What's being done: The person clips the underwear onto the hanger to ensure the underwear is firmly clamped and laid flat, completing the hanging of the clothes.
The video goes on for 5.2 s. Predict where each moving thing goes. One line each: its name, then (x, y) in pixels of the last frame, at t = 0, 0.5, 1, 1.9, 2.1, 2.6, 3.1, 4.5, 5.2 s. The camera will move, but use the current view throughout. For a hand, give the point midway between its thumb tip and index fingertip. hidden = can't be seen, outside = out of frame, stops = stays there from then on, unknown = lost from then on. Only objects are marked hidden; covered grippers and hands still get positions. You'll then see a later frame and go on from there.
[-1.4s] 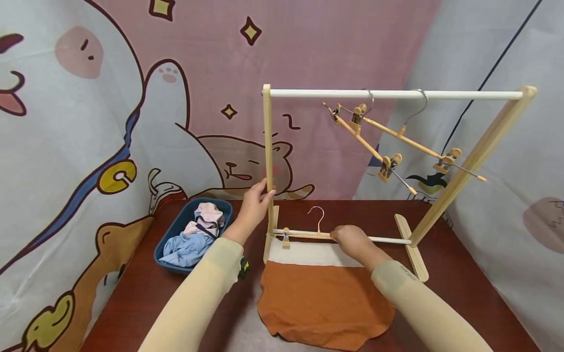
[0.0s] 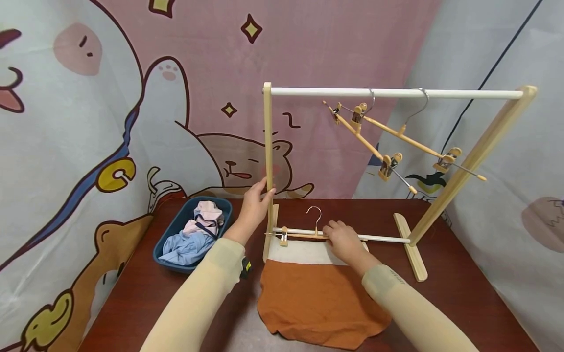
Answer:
wooden clip hanger: (316, 236) (303, 235) (325, 236) (326, 243) (328, 243) (340, 244) (342, 245) (326, 238) (326, 237)
left hand: (279, 183) (274, 189) (273, 238) (280, 245) stops
right hand: (333, 239) (311, 238) (295, 230) (291, 231) (292, 233) (290, 232) (291, 232) (287, 236) (286, 237)

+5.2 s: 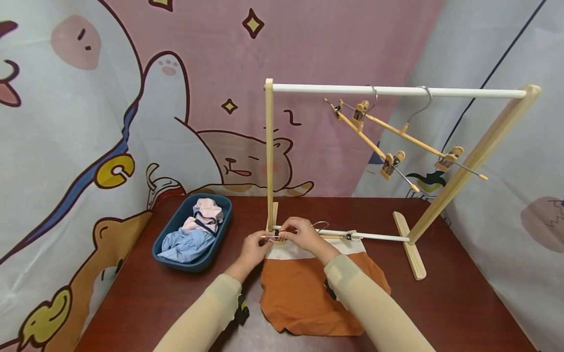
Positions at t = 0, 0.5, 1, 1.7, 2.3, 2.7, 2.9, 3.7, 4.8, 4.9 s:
wooden clip hanger: (326, 236) (326, 236) (326, 235) (321, 235) (319, 235) (310, 234) stops
orange underwear with white waistband: (314, 288) (314, 288) (314, 288) (311, 288) (315, 289) (319, 288) (319, 288) (327, 288) (322, 296) (322, 297)
left hand: (279, 240) (280, 238) (279, 238) (278, 239) (274, 235) (274, 234) (272, 232) (332, 299) (339, 268) (339, 266)
right hand: (286, 235) (286, 235) (285, 233) (285, 234) (290, 235) (321, 237) (343, 232) (352, 235) stops

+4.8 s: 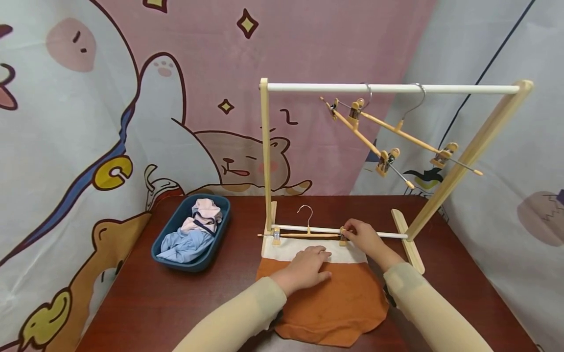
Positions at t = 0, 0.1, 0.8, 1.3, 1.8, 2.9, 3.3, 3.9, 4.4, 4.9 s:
left hand: (338, 266) (337, 264) (336, 265) (338, 260) (348, 235) (351, 236) (351, 229) stops
right hand: (350, 232) (350, 232) (351, 234) (376, 243) (369, 250) (366, 247) (363, 246) (364, 247) (357, 250) (358, 245)

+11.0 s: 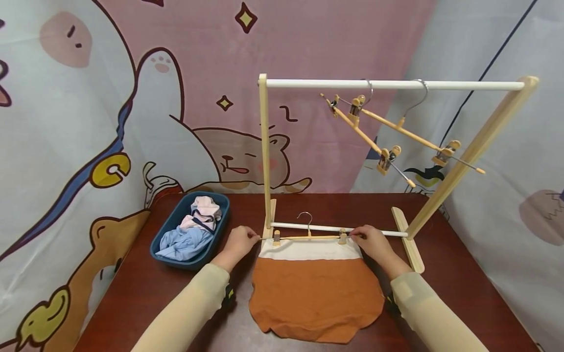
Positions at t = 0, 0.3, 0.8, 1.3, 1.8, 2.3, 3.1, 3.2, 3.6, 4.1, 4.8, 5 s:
left hand: (264, 238) (266, 238) (265, 233) (267, 232) (283, 242) (283, 244) (279, 237) (276, 230) (269, 197) (274, 188) stops
right hand: (358, 237) (358, 237) (357, 237) (353, 235) (348, 232) (346, 232) (345, 232) (342, 232) (326, 234) (317, 236) stops

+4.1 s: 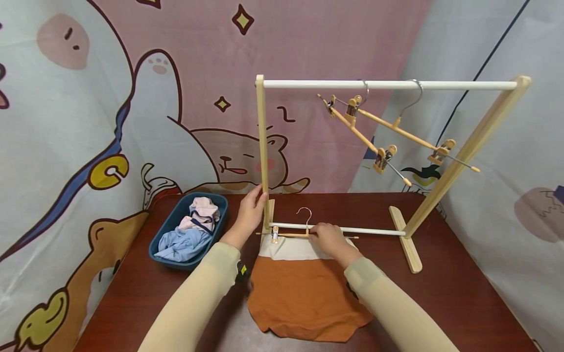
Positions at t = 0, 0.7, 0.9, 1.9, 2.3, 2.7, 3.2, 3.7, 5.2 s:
wooden clip hanger: (307, 235) (306, 236) (307, 236) (309, 233) (316, 224) (322, 216) (324, 202) (316, 182) (301, 132)
orange underwear with white waistband: (311, 290) (311, 290) (311, 291) (313, 290) (316, 281) (320, 268) (322, 246) (313, 228) (294, 184)
right hand: (315, 236) (313, 236) (314, 236) (318, 235) (326, 226) (331, 217) (333, 205) (323, 184) (304, 124)

